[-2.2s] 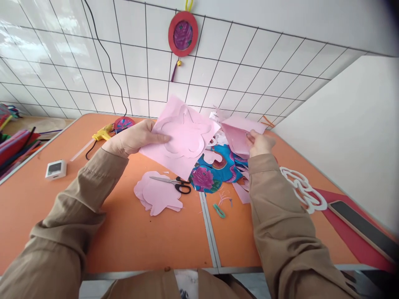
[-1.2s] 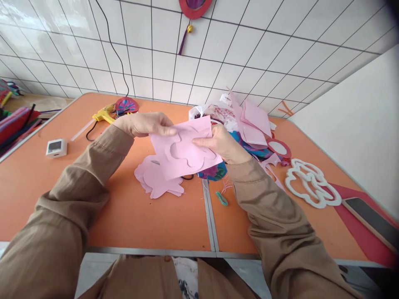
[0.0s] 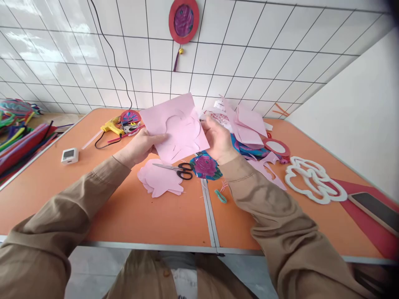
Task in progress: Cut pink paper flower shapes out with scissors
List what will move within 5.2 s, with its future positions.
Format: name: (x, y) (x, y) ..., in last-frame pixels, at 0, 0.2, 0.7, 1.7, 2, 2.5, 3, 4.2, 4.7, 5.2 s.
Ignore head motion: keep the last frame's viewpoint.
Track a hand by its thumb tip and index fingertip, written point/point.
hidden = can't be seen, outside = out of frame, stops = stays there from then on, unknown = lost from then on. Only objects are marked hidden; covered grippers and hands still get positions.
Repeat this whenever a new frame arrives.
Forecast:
pink paper sheets with flower template: (177, 128) (178, 143) (177, 156) (177, 160) stops
left hand: (172, 136)/(171, 133) (173, 146)/(171, 145) (171, 160)/(169, 163) (169, 160)/(168, 165) (169, 160)/(167, 166) (166, 157)/(165, 167) stops
right hand: (204, 117)/(193, 128) (190, 139)/(194, 141) (191, 155)/(193, 159) (192, 156)/(198, 165) (191, 156)/(198, 166) (191, 157)/(201, 166) (191, 156)/(203, 166) unknown

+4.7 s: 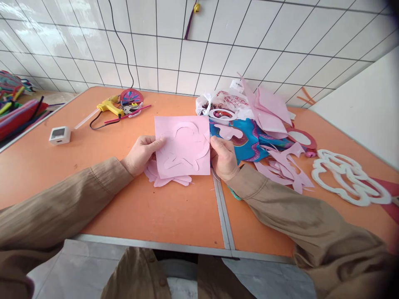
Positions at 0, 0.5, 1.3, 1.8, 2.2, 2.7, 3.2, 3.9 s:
left hand: (172, 138)/(167, 151) (171, 139)/(167, 152) (173, 143)/(170, 150) (173, 141)/(169, 149) (164, 131)/(165, 147) (158, 126)/(171, 142) (162, 130)/(157, 139) (161, 126)/(154, 141)

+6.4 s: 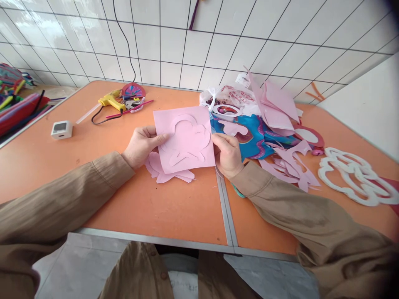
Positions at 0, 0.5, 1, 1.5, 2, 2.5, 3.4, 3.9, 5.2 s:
pink paper sheets with flower template: (184, 139) (184, 139) (184, 139) (185, 140) (187, 139) (188, 138) (185, 141) (185, 140) (166, 115)
left hand: (174, 134)/(172, 134) (174, 135)/(172, 135) (175, 135)/(172, 135) (176, 135)/(173, 135) (164, 120)/(168, 138) (176, 138)/(171, 142) (178, 141)/(175, 144) (178, 141)/(174, 145) (163, 121)/(160, 124)

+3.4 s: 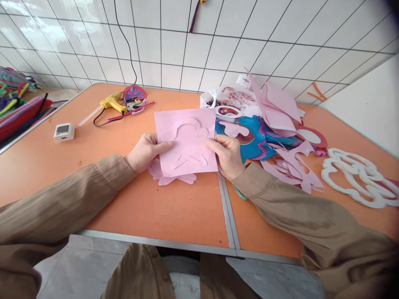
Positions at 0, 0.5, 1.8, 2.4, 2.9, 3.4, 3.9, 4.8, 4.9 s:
pink paper sheets with flower template: (186, 142) (186, 142) (167, 116) (161, 108) (179, 106) (196, 115) (198, 125) (198, 124) (197, 120)
black-handled scissors: hidden hidden (191, 156) (195, 149) (232, 108) (239, 109) (234, 115) stops
left hand: (179, 143)/(177, 146) (179, 143)/(175, 147) (164, 123)/(161, 126) (158, 114)/(157, 122) (171, 111)/(169, 117) (189, 118)/(186, 125) (192, 126)/(186, 137) (194, 139)/(193, 140) (194, 135)/(192, 135)
right hand: (206, 140)/(217, 152) (206, 139)/(211, 151) (198, 157)/(187, 152) (203, 154)/(187, 144) (233, 107)/(220, 112) (222, 113)/(222, 107) (216, 123)/(220, 120) (216, 119)/(223, 122) (217, 116)/(223, 120)

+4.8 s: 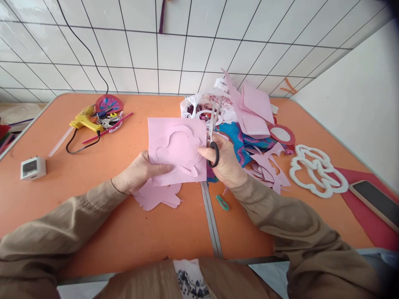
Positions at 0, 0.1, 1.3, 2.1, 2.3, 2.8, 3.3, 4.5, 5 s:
pink paper sheets with flower template: (178, 150) (177, 147) (144, 116) (146, 125) (146, 125) (145, 124) (144, 123) (145, 114) (144, 114)
black-handled scissors: (211, 141) (212, 139) (193, 159) (193, 160) (192, 160) (192, 160) (193, 160) stops
left hand: (176, 168)/(175, 165) (175, 165)/(174, 160) (155, 137)/(152, 138) (159, 147)/(160, 154) (159, 146)/(160, 154) (159, 145)/(157, 154) (158, 145)/(156, 155) (155, 140)/(152, 145) (153, 140)/(150, 141)
right hand: (194, 147)/(202, 145) (195, 144)/(202, 144) (190, 167)/(177, 163) (190, 166)/(183, 166) (188, 167)/(182, 166) (185, 170)/(185, 167) (186, 172)/(187, 169) (186, 175)/(188, 170) (186, 176)/(189, 173)

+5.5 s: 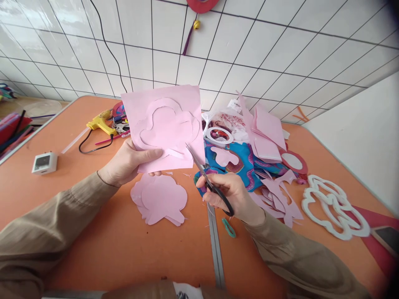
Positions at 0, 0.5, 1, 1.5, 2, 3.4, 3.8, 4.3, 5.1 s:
pink paper sheets with flower template: (165, 128) (166, 128) (166, 129) (164, 127) (144, 110) (177, 137) (181, 140) (179, 139) (186, 150)
black-handled scissors: (205, 177) (204, 177) (203, 178) (204, 183) (195, 184) (196, 187) (195, 193) (198, 198) (198, 198)
left hand: (166, 153)/(163, 153) (165, 153)/(162, 151) (165, 153)/(162, 152) (164, 153)/(162, 149) (151, 134)/(147, 134) (180, 161)/(175, 163) (183, 165)/(180, 168) (185, 166)/(180, 171) (188, 174)/(183, 179)
right hand: (198, 196)/(200, 192) (196, 197)/(199, 193) (195, 199)/(199, 195) (203, 209)/(195, 196) (187, 207)/(192, 186) (200, 190)/(199, 186) (197, 198)/(193, 191) (202, 166)/(205, 174) (206, 172)/(207, 183)

